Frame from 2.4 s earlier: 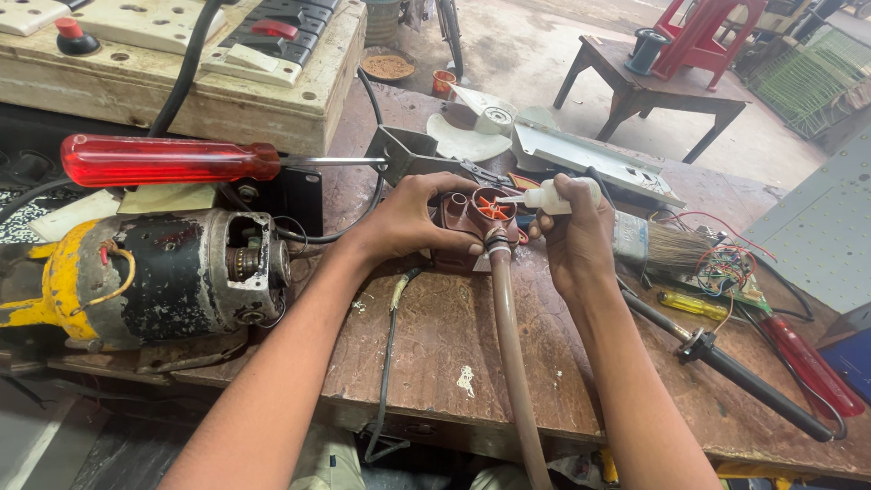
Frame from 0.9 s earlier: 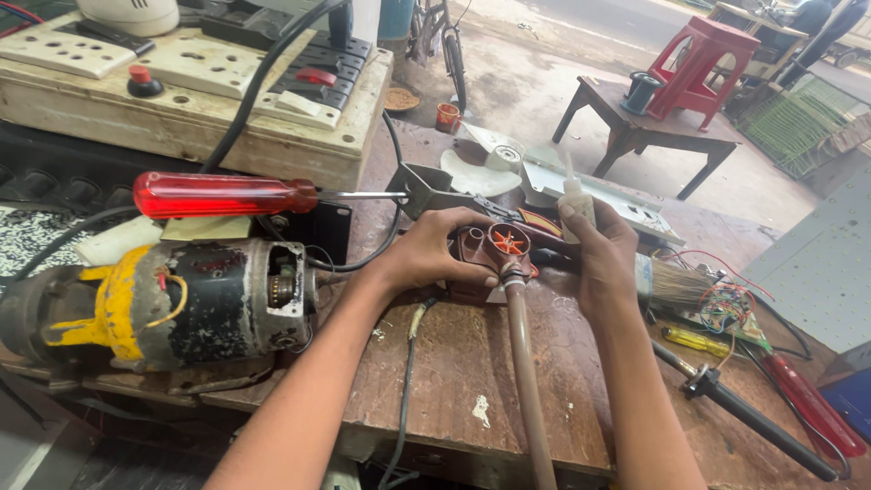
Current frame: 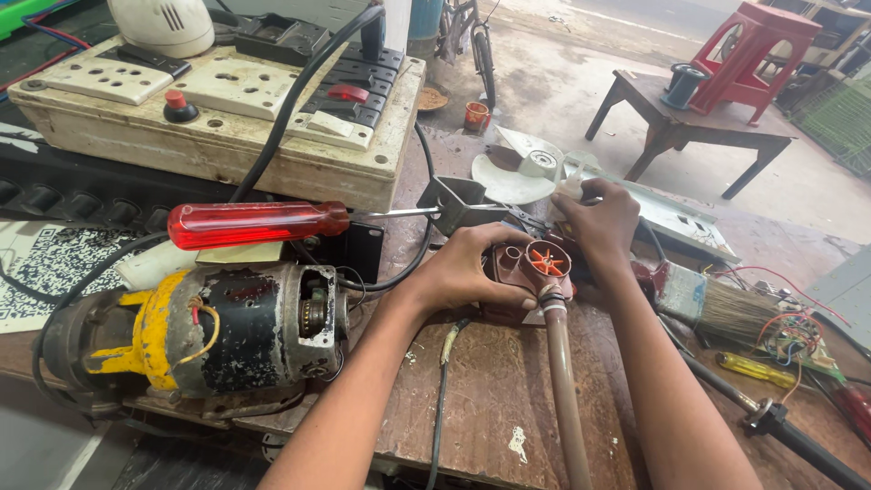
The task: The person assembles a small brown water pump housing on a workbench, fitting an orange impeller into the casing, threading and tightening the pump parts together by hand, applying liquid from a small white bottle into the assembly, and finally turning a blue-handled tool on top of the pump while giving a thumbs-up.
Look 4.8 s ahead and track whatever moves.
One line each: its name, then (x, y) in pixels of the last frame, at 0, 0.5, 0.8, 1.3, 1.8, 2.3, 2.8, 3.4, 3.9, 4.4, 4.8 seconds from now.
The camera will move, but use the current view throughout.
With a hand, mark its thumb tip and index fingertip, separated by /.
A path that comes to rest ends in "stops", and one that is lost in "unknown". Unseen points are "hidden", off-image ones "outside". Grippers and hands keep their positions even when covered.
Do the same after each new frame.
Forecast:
brown water pump with orange impeller and hose: (528, 275) (527, 275) (527, 274) (527, 274) (527, 275) (527, 273) (527, 273) (529, 273) (516, 278) (545, 273) (544, 275)
left hand: (525, 306)/(530, 246) (527, 307)/(533, 244) (528, 306)/(533, 240) (530, 305)/(542, 255) (530, 305)/(538, 244) (531, 309)/(532, 223) (531, 310)/(534, 227) (531, 308)/(540, 231) (528, 307)/(535, 258) (530, 298)/(534, 260) (526, 292)/(537, 247)
right hand: (555, 196)/(581, 188) (546, 213)/(574, 206) (561, 208)/(597, 185) (569, 248)/(552, 243) (570, 260)/(544, 248) (585, 256)/(556, 250) (582, 257)/(556, 249) (590, 243)/(570, 226) (489, 161)/(471, 124) (417, 124)/(350, 80) (412, 134)/(355, 111)

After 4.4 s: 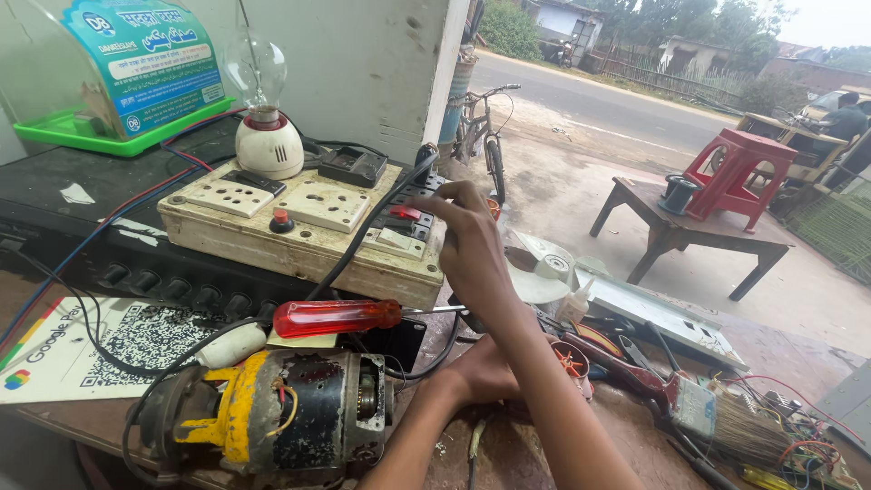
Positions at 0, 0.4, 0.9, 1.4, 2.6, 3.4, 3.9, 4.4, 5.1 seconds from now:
brown water pump with orange impeller and hose: (565, 370) (564, 372) (552, 375) (547, 372) stops
right hand: (459, 238)/(410, 204) (455, 246)/(412, 227) (617, 300)/(599, 287) (593, 349)/(574, 335) (584, 346)/(570, 333) (573, 349)/(567, 332) (571, 354)/(565, 341) stops

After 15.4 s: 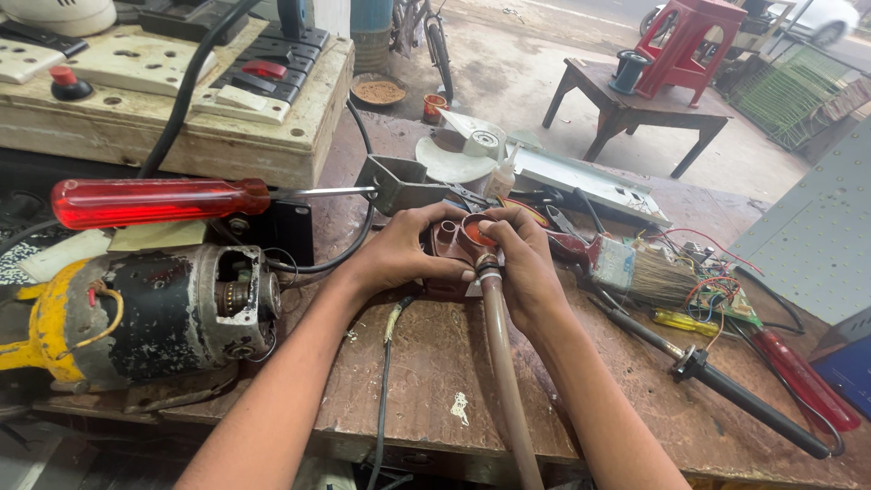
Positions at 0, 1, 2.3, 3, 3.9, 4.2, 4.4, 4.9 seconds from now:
brown water pump with orange impeller and hose: (461, 248) (463, 246) (464, 247) (438, 242) (453, 243) (458, 240) stops
black and blue power plug with cord: (291, 16) (291, 16) (291, 16) (294, 4) outside outside (335, 2) (470, 185)
right hand: (486, 224)/(486, 215) (490, 224)/(488, 216) (501, 214)/(487, 215) (262, 11)/(298, 6) outside outside (341, 35)/outside (480, 214)/(477, 184)

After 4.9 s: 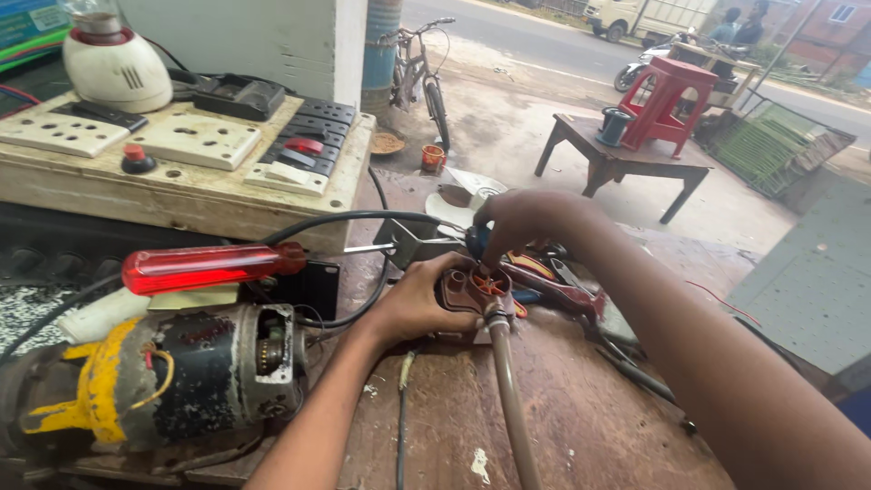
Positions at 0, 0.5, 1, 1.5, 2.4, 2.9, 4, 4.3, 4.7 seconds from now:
black and blue power plug with cord: (480, 241) (476, 247) (473, 251) (474, 250) (473, 250) (473, 250) (462, 241) (465, 207) (434, 256)
left hand: (475, 324)/(478, 273) (476, 324)/(476, 274) (479, 323)/(482, 269) (477, 324)/(475, 261) (478, 323)/(479, 260) (477, 323)/(480, 261) (464, 313)/(455, 261) (465, 288)/(475, 236) (442, 241)/(465, 254)
right hand: (491, 269)/(486, 240) (481, 281)/(465, 221) (502, 278)/(486, 262) (506, 274)/(486, 264) (510, 274)/(483, 266) (511, 276)/(492, 266) (523, 273)/(503, 274) (604, 263)/(533, 306) (623, 232)/(555, 304)

